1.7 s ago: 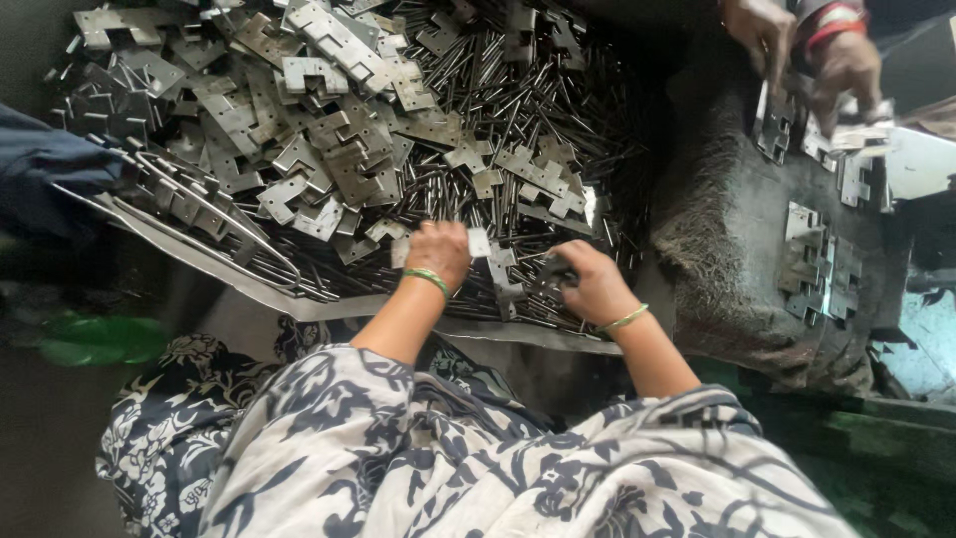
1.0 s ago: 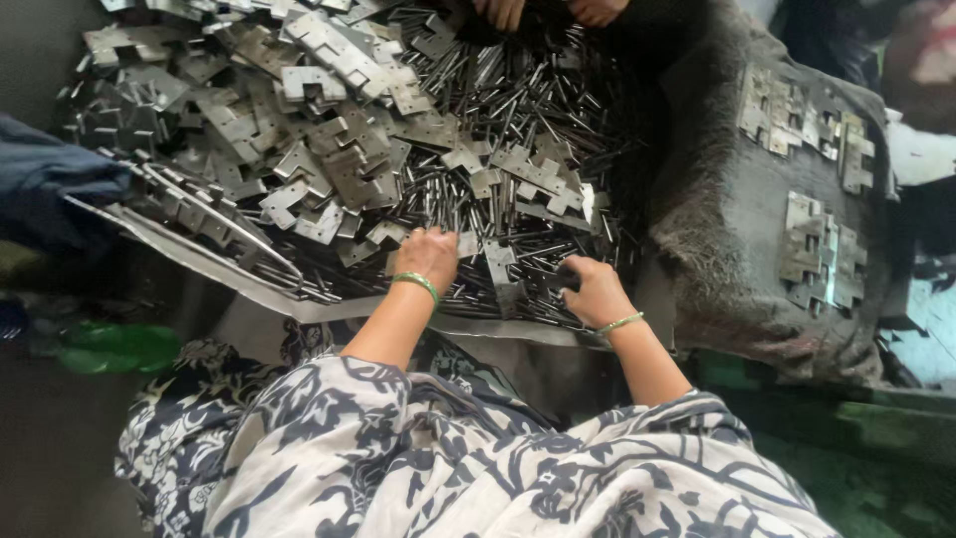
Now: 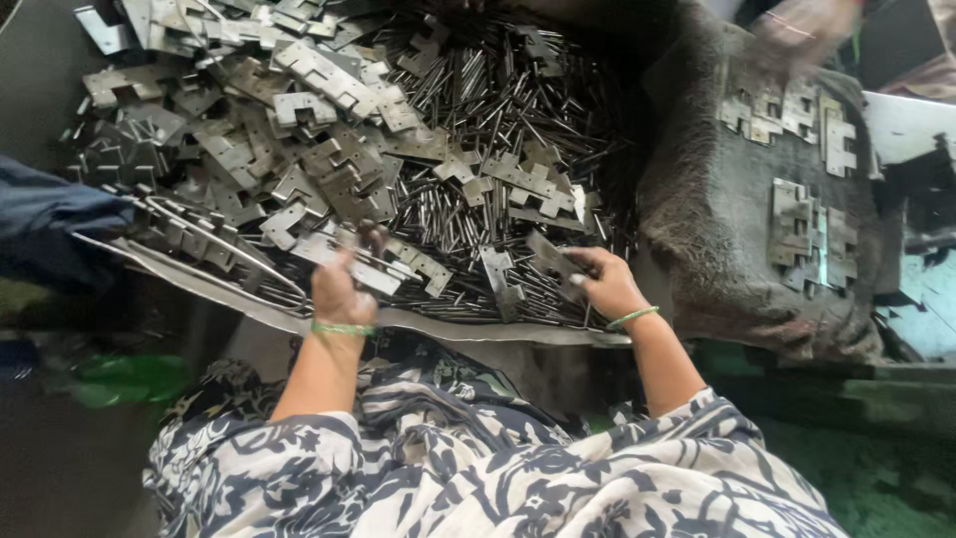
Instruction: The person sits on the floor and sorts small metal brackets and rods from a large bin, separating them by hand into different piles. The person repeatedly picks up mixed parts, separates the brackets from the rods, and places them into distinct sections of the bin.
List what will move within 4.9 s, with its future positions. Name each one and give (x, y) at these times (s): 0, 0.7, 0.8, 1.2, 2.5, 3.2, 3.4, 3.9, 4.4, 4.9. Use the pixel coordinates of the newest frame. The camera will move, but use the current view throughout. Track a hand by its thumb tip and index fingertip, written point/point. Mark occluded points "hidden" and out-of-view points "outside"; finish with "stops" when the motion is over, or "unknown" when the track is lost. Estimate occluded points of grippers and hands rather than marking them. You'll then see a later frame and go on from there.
notched steel hinge leaf: (347, 263) (573, 242) (701, 192) (731, 216) (731, 216) (731, 216) hidden hidden hidden hidden
notched steel hinge leaf: (556, 257) (589, 249) (717, 192) (741, 218) (741, 218) (741, 218) hidden hidden hidden hidden
notched steel hinge leaf: (423, 266) (423, 266) (424, 261) (421, 244) (360, 237) (424, 284) (499, 269) (760, 212) (736, 232) (736, 232)
notched steel hinge leaf: (500, 281) (500, 281) (500, 281) (500, 281) (557, 256) (444, 289) (512, 267) (765, 216) (746, 233) (746, 233)
notched steel hinge leaf: hidden hidden hidden hidden hidden hidden hidden hidden (418, 295) (397, 242)
left hand: (340, 230)/(359, 220) (479, 305)/(458, 258) (442, 299)/(438, 269) (435, 276)/(436, 269) (382, 224)/(377, 221) (447, 258)/(463, 275) (437, 301)/(408, 268) (361, 294)/(359, 273) (407, 293)/(422, 290) (401, 290)/(345, 230)
right hand: (574, 281)/(563, 255) (578, 262)/(573, 232) (694, 234)/(699, 213) (670, 220)/(684, 194) (585, 259)/(592, 226) (468, 316)/(441, 274) (535, 278)/(523, 247) (751, 242)/(770, 214) (593, 262)/(593, 228) (546, 321)/(533, 290)

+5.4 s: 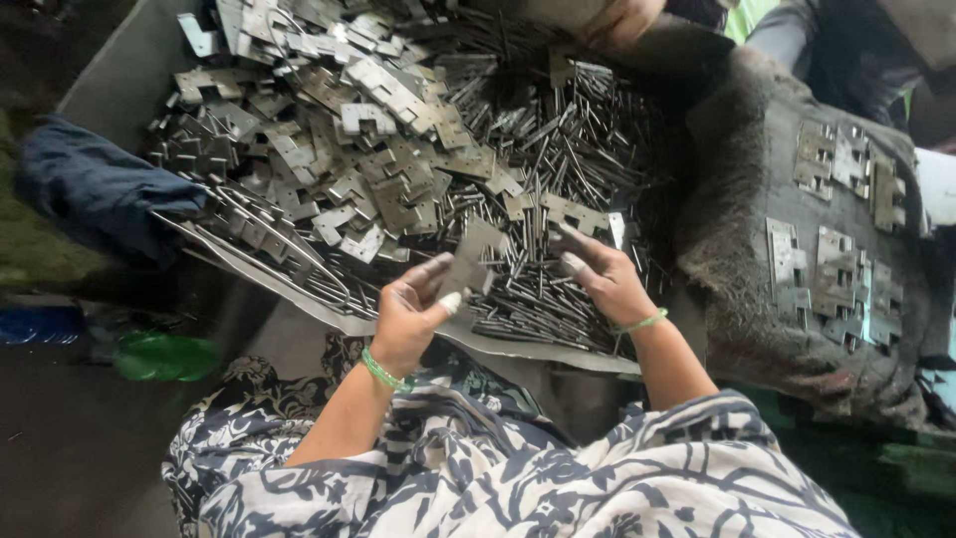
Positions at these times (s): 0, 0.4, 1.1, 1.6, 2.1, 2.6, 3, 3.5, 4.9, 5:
notched steel hinge leaf: (472, 262) (456, 271) (373, 81) outside outside hidden hidden hidden hidden hidden
notched steel hinge leaf: hidden hidden hidden hidden hidden hidden (343, 212) (371, 226) (418, 260) (412, 255)
notched steel hinge leaf: (575, 215) (575, 215) (575, 215) (575, 215) (575, 215) (575, 215) (575, 215) (546, 202) (453, 180) (472, 173)
left hand: (457, 301)/(452, 258) (427, 314)/(418, 224) (308, 211)/(284, 173) (324, 205)/(305, 180) (321, 217)/(309, 185) (315, 216)/(298, 195) (367, 254)/(349, 217) (368, 243)/(372, 234) (455, 266)/(453, 238) (447, 269)/(438, 228)
right hand: (566, 262)/(560, 229) (497, 245)/(487, 225) (376, 68)/(370, 71) outside outside (447, 228)/(438, 215) (545, 253)/(539, 228) (553, 215)/(553, 182) (465, 207)/(455, 185) (476, 210)/(469, 188)

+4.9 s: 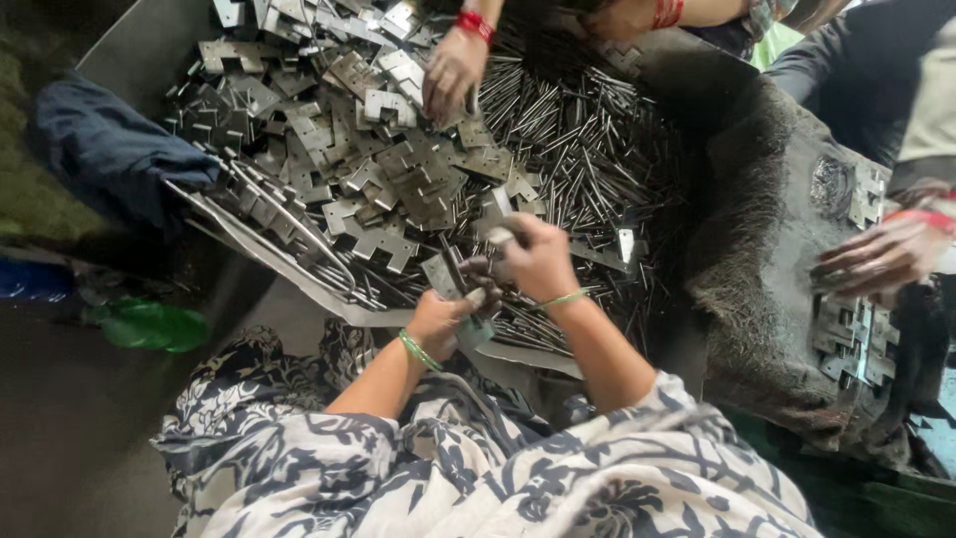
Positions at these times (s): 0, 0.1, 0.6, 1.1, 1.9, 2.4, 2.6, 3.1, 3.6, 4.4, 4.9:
notched steel hinge leaf: (453, 293) (449, 289) (539, 284) (879, 305) (826, 314) (826, 314) hidden hidden hidden hidden hidden
notched steel hinge leaf: (497, 217) (518, 212) (552, 282) (885, 309) (838, 316) (838, 316) hidden hidden hidden hidden hidden
notched steel hinge leaf: hidden hidden hidden hidden (393, 230) (444, 268) (437, 248) (487, 300) (718, 268) (777, 291) (777, 291)
notched steel hinge leaf: hidden hidden hidden hidden (633, 258) (624, 292) (617, 312) (505, 312) (736, 270) (788, 293) (788, 293)
notched steel hinge leaf: hidden hidden hidden hidden hidden hidden hidden hidden (390, 231) (422, 247) (406, 228)
notched steel hinge leaf: hidden hidden hidden hidden (594, 259) (594, 259) (594, 259) (594, 259) (594, 259) (576, 254) (564, 273)
left hand: (483, 296)/(482, 265) (475, 299)/(469, 255) (506, 296)/(496, 273) (419, 268)/(424, 248) (402, 213)/(411, 195) (462, 277)/(466, 267) (447, 246)/(455, 240) (470, 261)/(493, 263) (414, 250)/(409, 248) (385, 260)/(378, 228) (409, 246)/(413, 240)
right hand: (502, 241)/(495, 217) (513, 245)/(508, 222) (560, 291)/(554, 261) (847, 323)/(887, 292) (623, 266)/(648, 245) (629, 280)/(634, 252) (626, 309)/(627, 290) (523, 336)/(513, 294) (734, 293)/(751, 265) (603, 281)/(597, 262) (591, 293)/(580, 270)

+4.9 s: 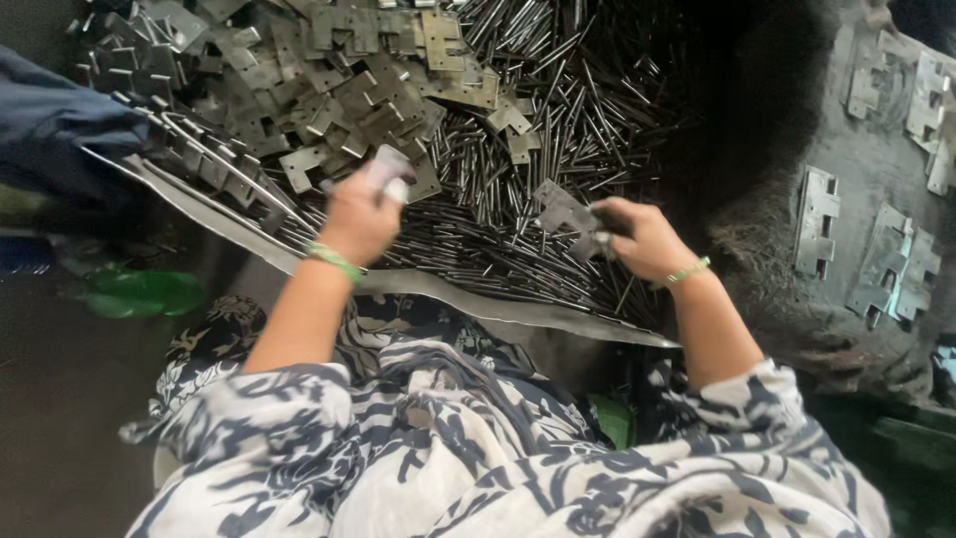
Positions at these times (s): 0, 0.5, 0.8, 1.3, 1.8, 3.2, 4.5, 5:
notched steel hinge leaf: (388, 173) (389, 245) (381, 221) (474, 259) (589, 256) (827, 265) hidden hidden
notched steel hinge leaf: (569, 217) (557, 229) (570, 230) (492, 266) (605, 254) (842, 264) hidden hidden
notched steel hinge leaf: hidden hidden hidden hidden hidden (326, 215) (325, 233) (430, 292)
notched steel hinge leaf: hidden hidden hidden hidden hidden (518, 134) (552, 289) (537, 244)
left hand: (393, 194)/(397, 187) (395, 242)/(399, 224) (390, 247)/(388, 233) (486, 229)/(512, 246) (431, 207)/(433, 173) (324, 190)/(337, 165) (326, 200)/(338, 195) (453, 258)/(475, 230)
right hand: (600, 238)/(588, 212) (582, 255)/(563, 226) (586, 260)/(577, 230) (506, 307)/(492, 259) (611, 274)/(605, 233) (503, 173)/(515, 128) (580, 275)/(575, 235) (543, 260)/(539, 231)

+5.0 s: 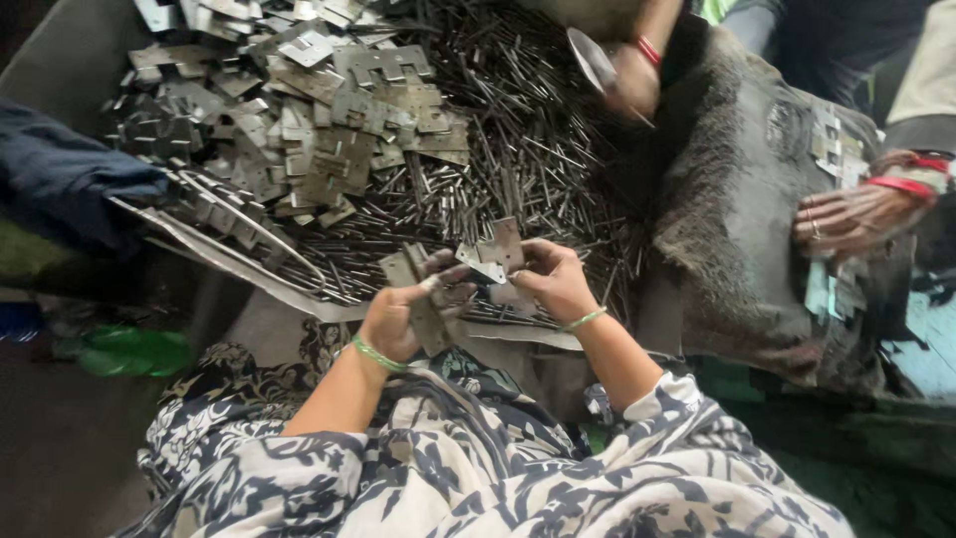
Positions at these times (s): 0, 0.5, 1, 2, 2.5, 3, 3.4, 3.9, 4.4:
notched steel hinge leaf: (415, 297) (392, 300) (510, 233) (753, 226) (753, 226) hidden hidden hidden hidden
notched steel hinge leaf: (503, 251) (395, 307) (522, 228) (763, 227) (763, 227) hidden hidden hidden hidden
notched steel hinge leaf: (480, 263) (480, 263) (480, 263) (480, 263) (497, 276) (519, 278) (544, 280) (467, 288) (811, 235)
notched steel hinge leaf: hidden hidden (313, 180) (325, 226) (411, 235) (415, 240) (381, 264) (447, 278) (800, 232)
left hand: (432, 280)/(449, 254) (392, 261)/(431, 256) (350, 230)/(338, 201) (358, 220)/(348, 212) (425, 233)/(424, 226) (423, 240)/(428, 237) (399, 233)/(403, 232) (445, 264)/(467, 260) (431, 287)/(419, 260)
right hand: (514, 277)/(506, 251) (458, 325)/(426, 302) (554, 252)/(539, 224) (531, 280)/(524, 234) (528, 296)/(513, 278) (540, 286)/(533, 268) (544, 259)/(542, 236) (474, 338)/(457, 286) (765, 252)/(784, 227)

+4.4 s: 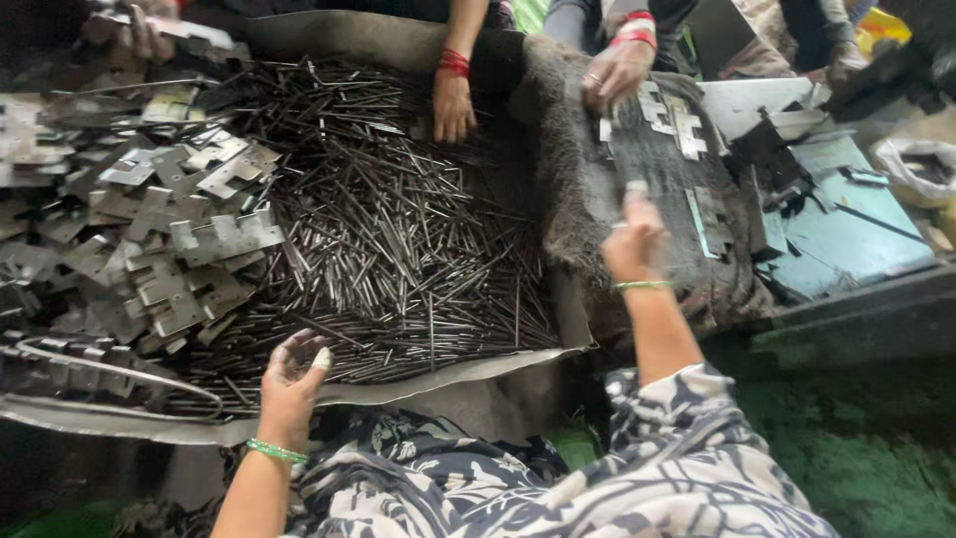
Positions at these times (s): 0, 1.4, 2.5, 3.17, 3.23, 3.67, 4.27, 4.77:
notched steel hinge leaf: (638, 202) (598, 245) hidden hidden hidden hidden hidden hidden
notched steel hinge leaf: (632, 202) (593, 248) hidden hidden hidden hidden hidden hidden
notched steel hinge leaf: hidden (197, 300) (267, 337) (307, 357) (306, 356) (286, 390) outside (143, 414)
notched steel hinge leaf: hidden (241, 247) (455, 337) (340, 357) (332, 358) (313, 379) outside hidden
notched steel hinge leaf: hidden hidden hidden hidden hidden (327, 428) (327, 428) (406, 313)
left hand: (326, 355)/(310, 332) (212, 312)/(178, 292) (211, 315)/(258, 291) (297, 355)/(314, 356) (297, 357)/(313, 357) (272, 384)/(288, 374) (233, 459)/(244, 445) (185, 429)/(162, 390)
right hand: (624, 224)/(630, 197) (261, 248)/(250, 233) (464, 334)/(451, 314) (345, 352)/(337, 329) (332, 357)/(327, 336) (323, 370)/(302, 370) (121, 528)/outside (429, 330)/(409, 297)

